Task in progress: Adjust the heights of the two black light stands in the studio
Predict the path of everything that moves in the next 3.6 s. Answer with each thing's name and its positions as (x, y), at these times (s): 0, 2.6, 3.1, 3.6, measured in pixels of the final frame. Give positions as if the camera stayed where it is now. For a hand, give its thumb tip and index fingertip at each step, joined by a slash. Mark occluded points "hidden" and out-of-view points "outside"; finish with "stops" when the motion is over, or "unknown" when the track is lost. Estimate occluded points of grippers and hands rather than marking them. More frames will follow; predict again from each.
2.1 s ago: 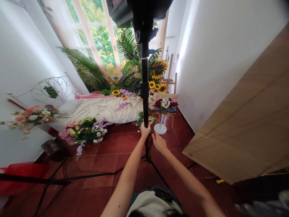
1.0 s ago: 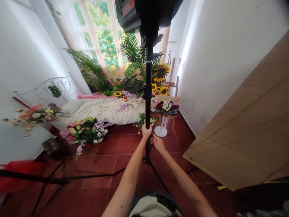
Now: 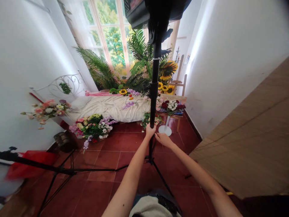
left hand: (156, 126)/(156, 125) outside unknown
right hand: (155, 134)/(157, 138) outside outside (7, 176)/(10, 178)

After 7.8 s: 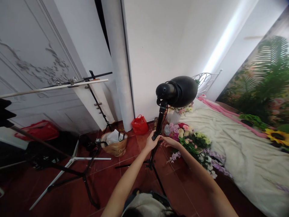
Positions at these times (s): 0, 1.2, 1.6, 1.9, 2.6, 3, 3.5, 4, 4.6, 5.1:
black light stand with dome reflector lamp: (158, 129) (158, 130) (158, 131) (159, 129) (161, 119) (160, 120) stops
left hand: (159, 136)/(157, 131) (160, 136)/(158, 132) (150, 140)/(151, 138) (149, 143)/(150, 141) (162, 134)/(160, 138) stops
right hand: (161, 136)/(160, 141) (162, 138)/(160, 141) (153, 142)/(155, 141) (152, 135)/(153, 138) (154, 110)/(157, 115) (162, 130)/(162, 126) (164, 138)/(163, 137) (164, 139)/(164, 137) (165, 143)/(162, 139) (162, 138)/(161, 136)

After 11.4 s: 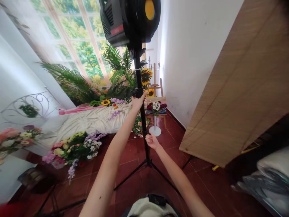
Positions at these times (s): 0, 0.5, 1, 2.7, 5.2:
black light stand with boxy LED light (yellow chip): (142, 112) (142, 112) (143, 120) (143, 124) hidden
left hand: (147, 92)/(144, 91) (148, 93)/(143, 91) (148, 115)/(146, 114) (147, 123)/(145, 120) unknown

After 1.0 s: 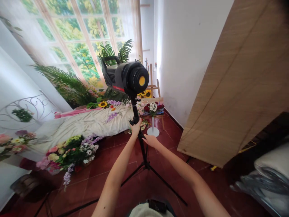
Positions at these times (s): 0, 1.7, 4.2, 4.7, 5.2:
left hand: (141, 118)/(139, 117) (141, 126)/(139, 124) unknown

